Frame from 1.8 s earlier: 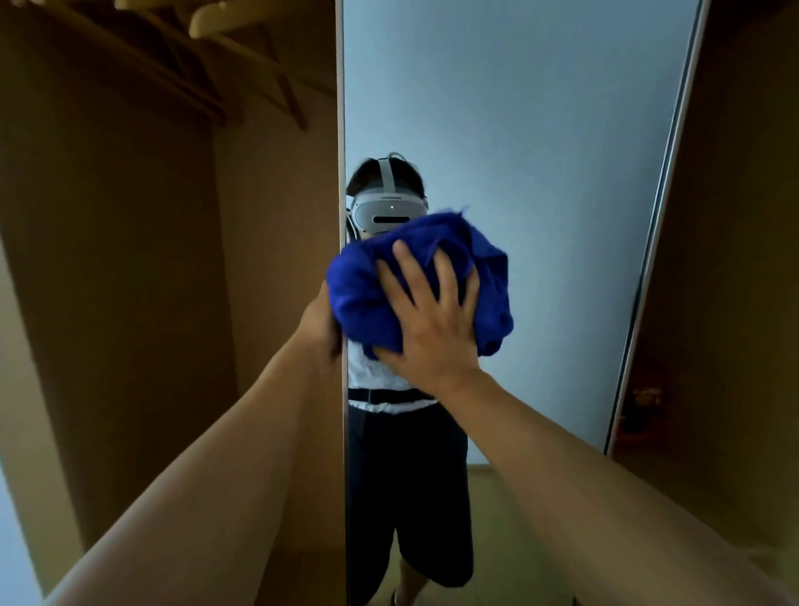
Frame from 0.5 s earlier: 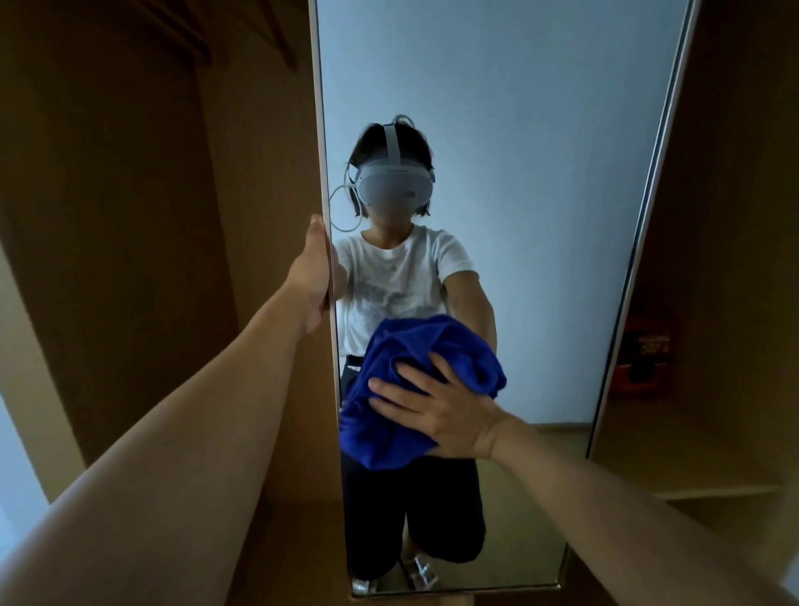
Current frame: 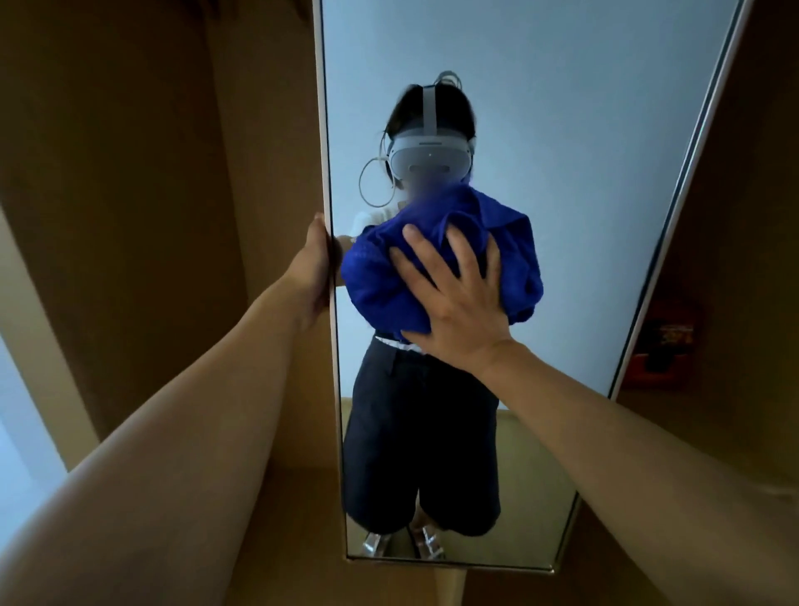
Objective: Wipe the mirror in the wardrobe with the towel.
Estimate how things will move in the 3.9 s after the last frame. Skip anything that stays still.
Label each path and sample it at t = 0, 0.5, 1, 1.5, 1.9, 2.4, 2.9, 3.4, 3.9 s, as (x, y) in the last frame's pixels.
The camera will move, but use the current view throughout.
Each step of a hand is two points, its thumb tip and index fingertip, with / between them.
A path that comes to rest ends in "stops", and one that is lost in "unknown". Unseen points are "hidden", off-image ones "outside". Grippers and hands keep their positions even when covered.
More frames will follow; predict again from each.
blue towel: (442, 260) (426, 409) (523, 263) (551, 367) (446, 357) (389, 450) (387, 524) (432, 539) (496, 464)
tall framed mirror: (502, 244) (492, 252) (479, 253) (476, 258) (488, 275) (493, 294) (490, 320) (482, 319) (476, 285)
left hand: (321, 218)/(367, 249) (318, 260)/(342, 275) (314, 281)/(329, 281) (313, 278)/(330, 284) (320, 315)/(341, 325) (317, 316)/(341, 326) (314, 315)/(333, 319) (317, 316)/(339, 334) (321, 325)/(344, 339)
right hand: (398, 309)/(400, 241) (418, 452)/(387, 410) (470, 318)/(481, 248) (491, 396)/(530, 342) (400, 401)/(411, 344) (367, 487)/(350, 452) (389, 548)/(352, 536) (432, 561)/(401, 555) (501, 499)/(459, 466)

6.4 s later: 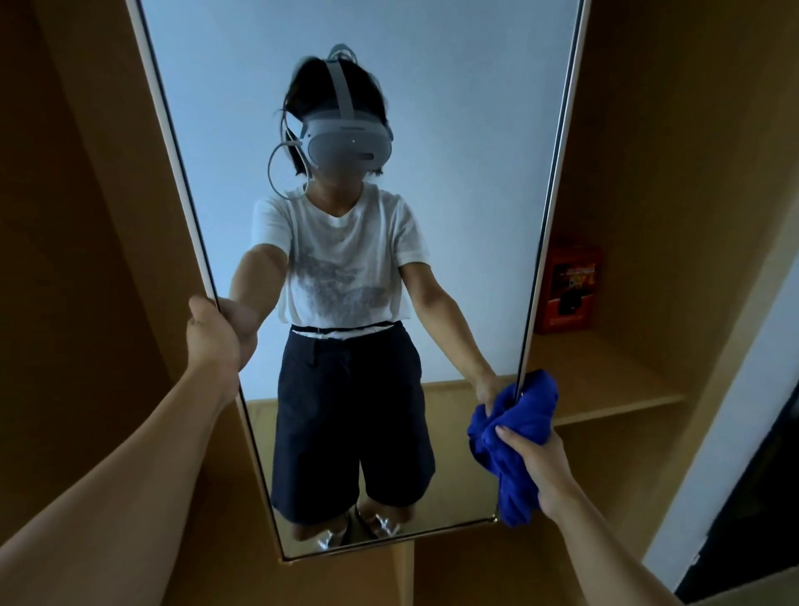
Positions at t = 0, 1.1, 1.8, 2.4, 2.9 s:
blue towel: (514, 437) (508, 437) (380, 551) (121, 426) (185, 242)
tall framed mirror: (372, 219) (380, 221) (384, 148) (384, 148) (388, 132)
left hand: (199, 304)/(234, 310) (222, 372)/(236, 380) (375, 464)/(370, 458) (88, 352)/(132, 366) (184, 195)/(193, 183)
right hand: (492, 430)/(506, 412) (474, 436)/(523, 430) (391, 482)/(393, 481) (558, 337)/(554, 341) (518, 242)/(512, 261)

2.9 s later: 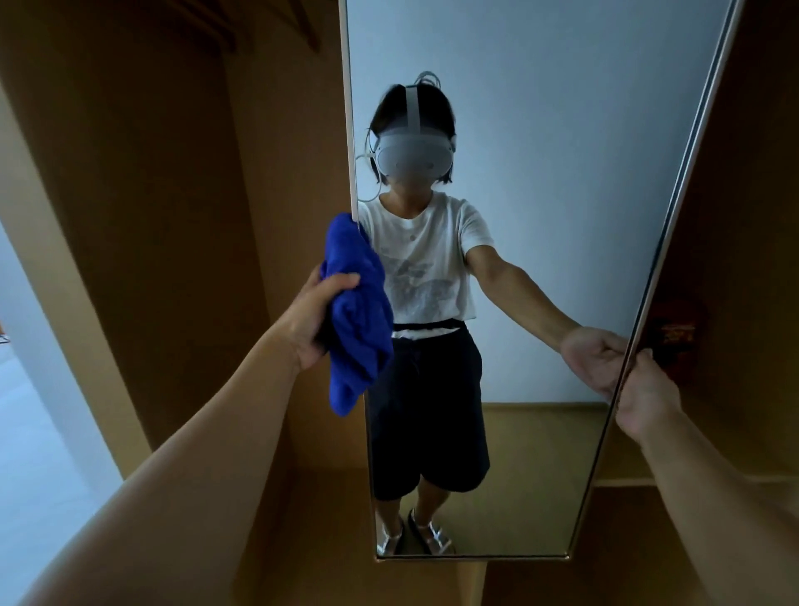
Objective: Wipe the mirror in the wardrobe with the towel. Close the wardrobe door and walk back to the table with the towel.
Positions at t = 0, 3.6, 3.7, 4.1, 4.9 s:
blue towel: (356, 312) (355, 260) (355, 255) (351, 197) (344, 38)
tall framed mirror: (512, 231) hidden (510, 220) (510, 209) (515, 192)
left hand: (364, 284)/(361, 266) (377, 220)/(355, 197) (377, 216)/(354, 193) (374, 150)/(355, 135) outside

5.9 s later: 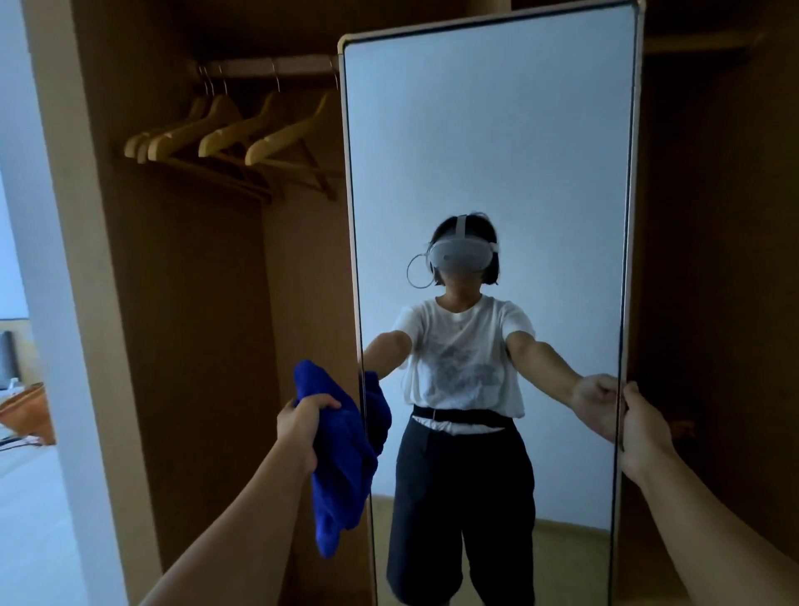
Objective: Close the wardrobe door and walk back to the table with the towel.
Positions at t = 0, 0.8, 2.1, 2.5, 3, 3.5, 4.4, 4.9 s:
blue towel: (338, 456) outside outside outside outside outside (421, 573) (465, 585)
tall framed mirror: (489, 350) (504, 375) (491, 399) (487, 390) (476, 378) (466, 369) (460, 361) (460, 372)
left hand: (342, 404)/(315, 396) (384, 552)/(341, 532) outside outside (519, 576)/(501, 551) (512, 537)/(486, 507) (497, 522)/(479, 489) (463, 546)/(448, 522)
right hand: (624, 384)/(612, 393) (626, 403)/(604, 410) (501, 509)/(505, 505) (502, 513)/(506, 504) (487, 474)/(493, 477) (482, 469)/(490, 472) (480, 460)/(485, 449) (473, 505)/(465, 479)

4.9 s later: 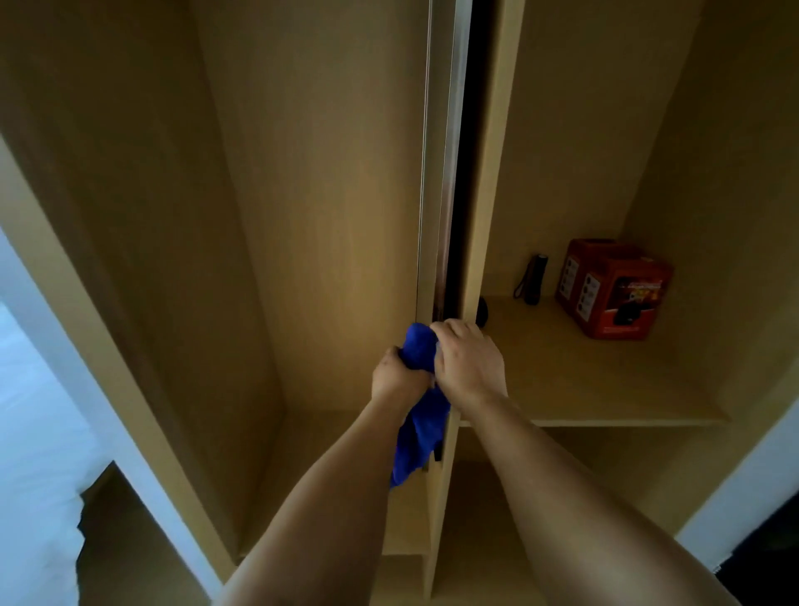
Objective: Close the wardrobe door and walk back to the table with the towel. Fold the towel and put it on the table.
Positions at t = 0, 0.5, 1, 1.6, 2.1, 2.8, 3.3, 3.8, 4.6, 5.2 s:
blue towel: (421, 406) (350, 511) outside outside hidden outside hidden hidden hidden hidden
tall framed mirror: (436, 212) (432, 249) (432, 249) hidden hidden hidden hidden hidden hidden hidden
left hand: (423, 377)/(411, 358) (327, 441)/(294, 464) outside/(77, 602) outside unknown
right hand: (435, 344)/(430, 322) (334, 520)/(335, 462) outside outside unknown

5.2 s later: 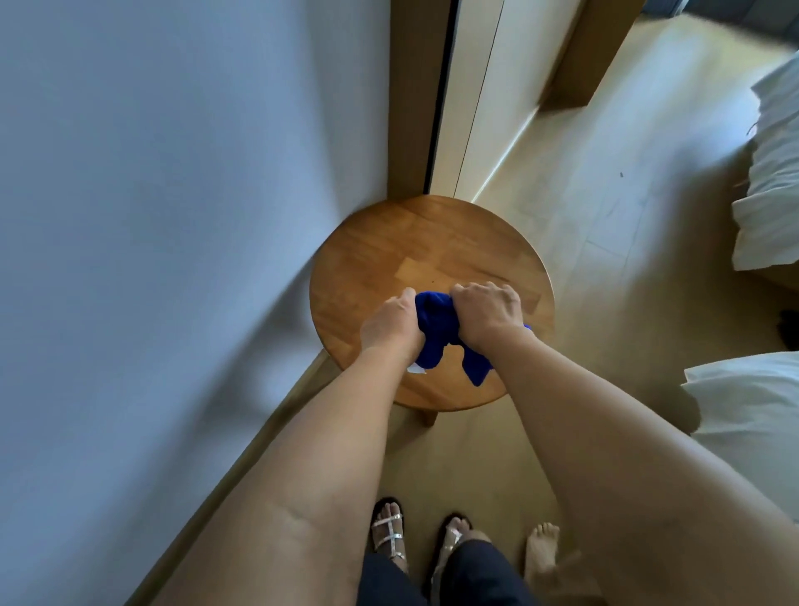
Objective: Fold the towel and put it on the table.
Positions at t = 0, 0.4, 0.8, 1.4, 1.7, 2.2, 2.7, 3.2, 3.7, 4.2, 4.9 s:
blue towel: (442, 330) (424, 277) (438, 261) (434, 274) (425, 269) (423, 269) (420, 263) (417, 272) (400, 260) (407, 247) (429, 206)
left hand: (407, 321)/(415, 310) (391, 275)/(396, 260) (404, 251)/(406, 247) (409, 270)/(414, 268) (397, 260)/(393, 249) (416, 266)/(408, 266) (420, 236)/(418, 253) (366, 256)/(361, 265) (418, 245)/(424, 247) (401, 232)/(398, 234) (335, 181)/(334, 187)
right hand: (461, 312)/(459, 300) (438, 256)/(430, 251) (443, 238)/(442, 245) (447, 265)/(446, 266) (434, 252)/(431, 239) (443, 247)/(443, 230) (428, 242)/(428, 249) (442, 270)/(450, 273) (432, 241)/(425, 248) (422, 244)/(419, 236) (512, 154)/(510, 158)

